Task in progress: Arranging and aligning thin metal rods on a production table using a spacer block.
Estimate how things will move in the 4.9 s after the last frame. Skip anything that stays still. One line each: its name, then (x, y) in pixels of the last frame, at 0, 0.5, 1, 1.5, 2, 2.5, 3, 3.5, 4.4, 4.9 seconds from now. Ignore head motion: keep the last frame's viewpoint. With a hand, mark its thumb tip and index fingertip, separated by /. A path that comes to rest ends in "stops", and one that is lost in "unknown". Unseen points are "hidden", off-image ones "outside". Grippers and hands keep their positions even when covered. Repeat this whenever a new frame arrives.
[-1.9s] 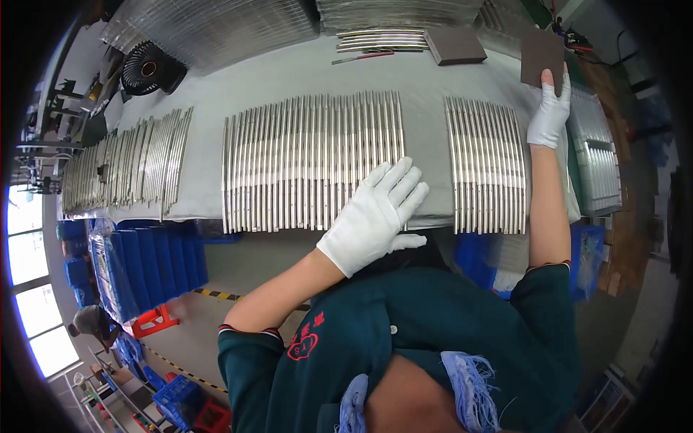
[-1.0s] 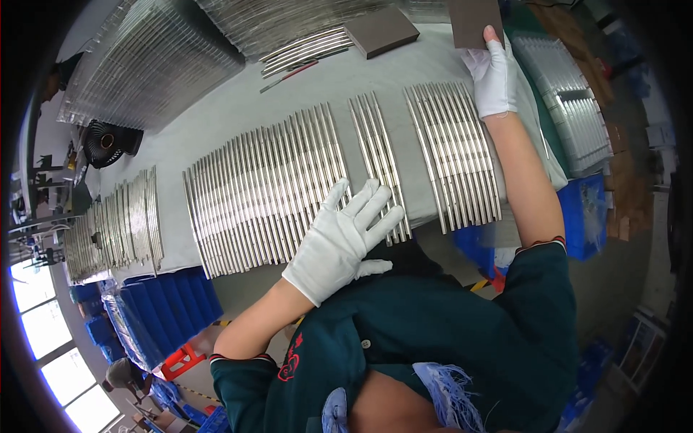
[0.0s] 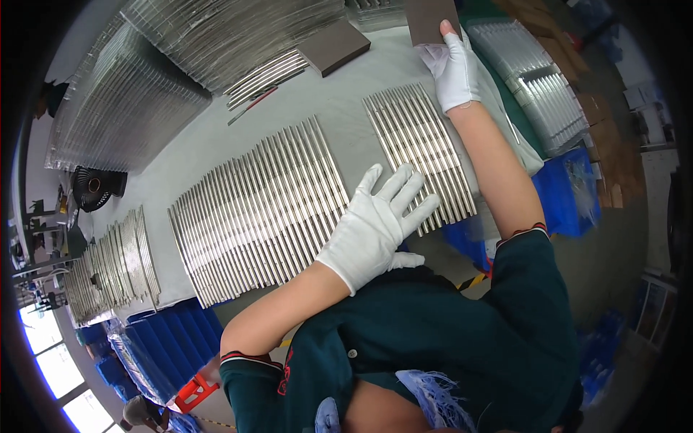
brown sanding block: (432, 18) (433, 18) (434, 18) (435, 17) (452, 9) (438, 12) (437, 14) (396, 50) (373, 151) (357, 91)
bunch of thin metal rods: (404, 159) (382, 166) (390, 161) (373, 164) hidden hidden hidden hidden hidden hidden
bunch of thin metal rods: (439, 149) (439, 149) (439, 149) (439, 149) (430, 152) (396, 163) (395, 162) (396, 164) (396, 163) (401, 167)
left hand: (420, 261)/(430, 194) (397, 273)/(402, 207) (419, 268)/(428, 199) (419, 271)/(417, 195) (460, 248)/(458, 176) (412, 245)/(408, 192) (419, 241)/(414, 184) (412, 242)/(406, 198) (418, 247)/(424, 223) (413, 243)/(425, 212)
right hand: (442, 25)/(434, 23) (447, 24)/(437, 20) (447, 24)/(438, 22) (448, 23)/(439, 20) (464, 21)/(456, 18) (451, 21)/(442, 19) (451, 21)/(442, 19) (413, 63)/(409, 22) (410, 142)/(363, 125) (379, 99)/(360, 57)

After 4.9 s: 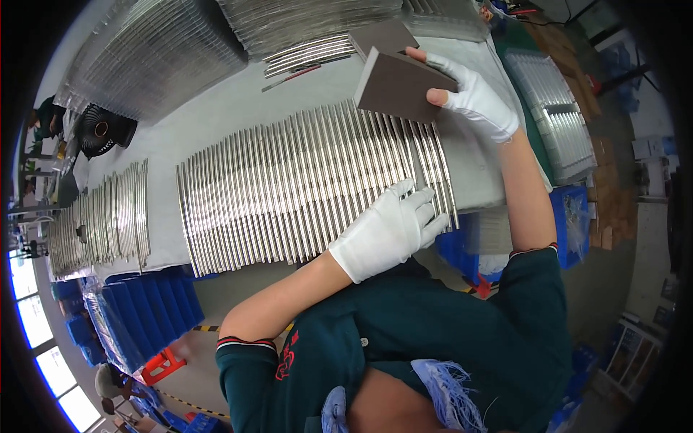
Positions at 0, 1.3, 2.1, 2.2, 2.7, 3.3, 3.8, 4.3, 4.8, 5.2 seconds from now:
brown sanding block: (403, 87) (334, 83) (320, 89) (319, 84) (408, 113) (374, 144) (400, 136) (383, 96) (302, 84) (286, 93)
left hand: (425, 241)/(441, 214) (421, 250)/(434, 204) (381, 237)/(385, 190) (381, 237)/(385, 192) (399, 244)/(400, 207) (404, 248)/(394, 215) (403, 249)/(396, 212) (401, 246)/(396, 206) (399, 245)/(399, 195) (356, 265)/(346, 204)
right hand: (425, 99)/(409, 56) (347, 71)/(330, 63) (331, 82)/(314, 65) (331, 81)/(316, 59) (427, 131)/(408, 84) (404, 154)/(373, 119) (410, 147)/(385, 109) (404, 118)/(399, 68) (312, 81)/(304, 55) (296, 81)/(287, 71)

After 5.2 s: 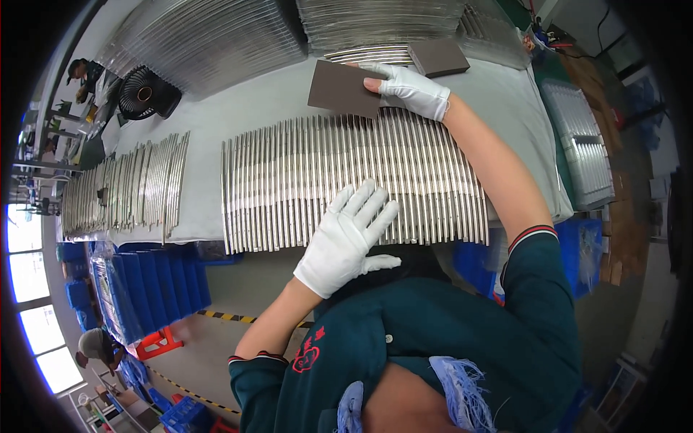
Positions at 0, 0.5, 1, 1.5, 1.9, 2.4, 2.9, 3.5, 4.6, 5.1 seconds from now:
brown sanding block: (345, 90) (495, 26) (508, 45) (508, 44) (507, 43) (503, 45) (513, 50) stops
left hand: (390, 263)/(391, 202) (389, 259)/(387, 199) (487, 248)/(490, 210) (302, 169)/(264, 144) (259, 167)/(230, 159) (287, 164)/(257, 146) (298, 198)/(279, 158) (308, 264)/(281, 199) (192, 178)/(160, 191) (204, 160)/(173, 157)
right hand: (359, 80)/(346, 70) (504, 35)/(518, 25) (514, 54)/(525, 49) (515, 55)/(524, 50) (514, 54)/(524, 47) (508, 54)/(521, 45) (517, 59)/(532, 55) (517, 61)/(532, 57) (514, 60)/(527, 56) (513, 60)/(524, 56)

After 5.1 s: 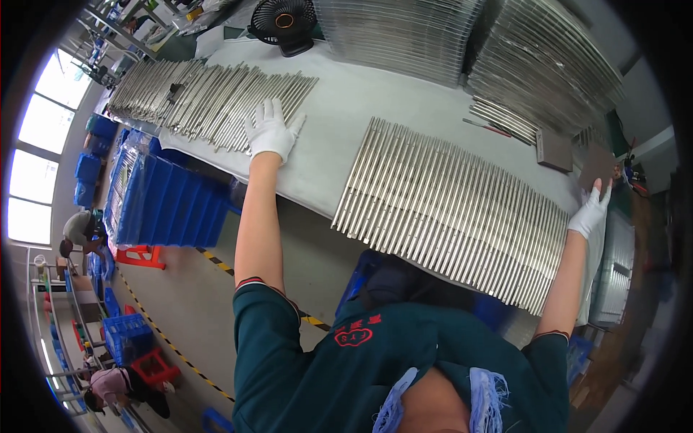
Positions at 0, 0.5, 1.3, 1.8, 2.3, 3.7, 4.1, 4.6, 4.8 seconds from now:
bunch of thin metal rods: (360, 174) (360, 174) (362, 174) (361, 175) (344, 166) (332, 159) stops
bunch of thin metal rods: hidden hidden hidden hidden (381, 183) (386, 179) (372, 171) (381, 174) (365, 170)
left hand: (305, 116)/(272, 96) (333, 139)/(304, 104) (381, 267)/(384, 189) (387, 269)/(381, 196) (358, 245)/(338, 177) (401, 276)/(397, 204) (376, 262)/(369, 197) (382, 275)/(382, 209) (370, 261)/(367, 195)

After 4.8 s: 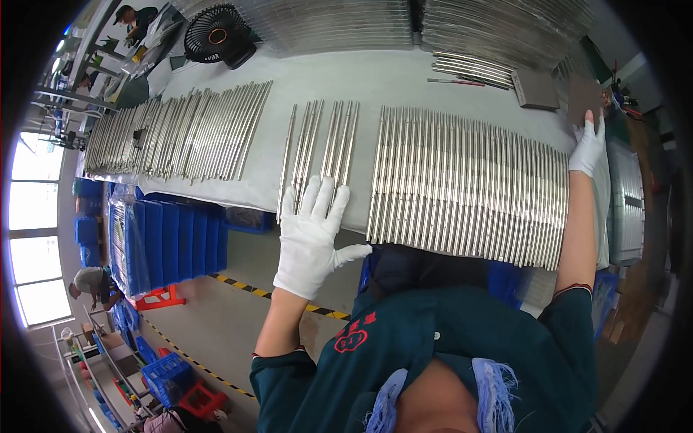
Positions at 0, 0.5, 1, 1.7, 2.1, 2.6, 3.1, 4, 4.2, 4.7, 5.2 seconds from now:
brown sanding block: (585, 101) (584, 100) (583, 100) (583, 101) (576, 99) (574, 99) (575, 98) (577, 99) (577, 100) (576, 88) (434, 149)
bunch of thin metal rods: (338, 161) (321, 163) (321, 163) (321, 163) (321, 163) (321, 163) (321, 163) hidden hidden hidden hidden
bunch of thin metal rods: (382, 173) (384, 168) (372, 167) (383, 169) (356, 163) (341, 165) (341, 165) hidden hidden hidden hidden
bunch of thin metal rods: hidden hidden (408, 175) (408, 175) (408, 175) (405, 171) (387, 169) (365, 167) stops
thin metal rod: hidden hidden hidden hidden hidden hidden (426, 179) (403, 171) (391, 169) (384, 168) (384, 168)
left hand: (368, 252)/(346, 187) (399, 255)/(400, 180) (389, 260)/(375, 186) (411, 279)/(406, 204) (376, 257)/(354, 190) (424, 274)/(429, 206) (402, 264)/(399, 200) (422, 267)/(430, 203) (410, 259)/(406, 192) (408, 239)/(430, 193) (415, 232)/(428, 197)
right hand: (589, 108)/(597, 107) (589, 109)/(595, 106) (589, 109)/(595, 106) (588, 109)/(595, 108) (579, 105)/(588, 102) (579, 106)/(588, 101) (580, 105)/(586, 101) (586, 105)/(590, 103) (585, 106)/(591, 104) (575, 101)/(592, 87) (463, 168)/(438, 138)

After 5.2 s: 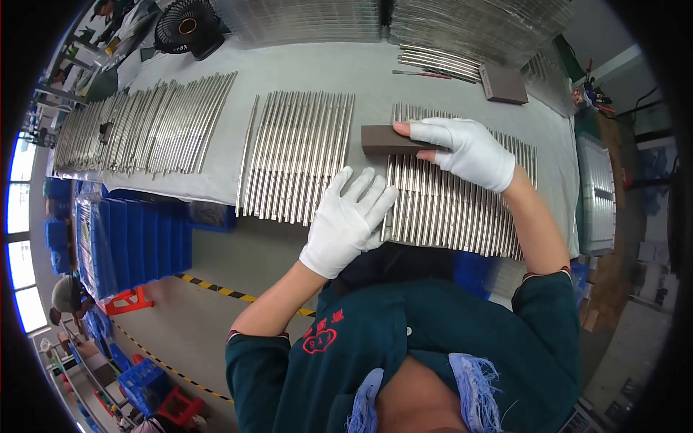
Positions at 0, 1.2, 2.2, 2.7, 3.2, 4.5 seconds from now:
brown sanding block: (396, 140) (575, 94) (568, 103) (563, 101) stops
bunch of thin metal rods: (398, 173) (398, 173) (382, 167) (386, 168) (422, 173) (398, 165)
left hand: (377, 224)/(390, 188) (390, 250)/(389, 184) (378, 260)/(389, 199) (377, 262)/(393, 209) (424, 271)/(451, 215) (402, 265)/(424, 203)
right hand: (426, 158)/(401, 128) (573, 103)/(590, 104) (568, 111)/(579, 114) (565, 109)/(576, 113) (561, 107)/(572, 109) (559, 106)/(572, 109)

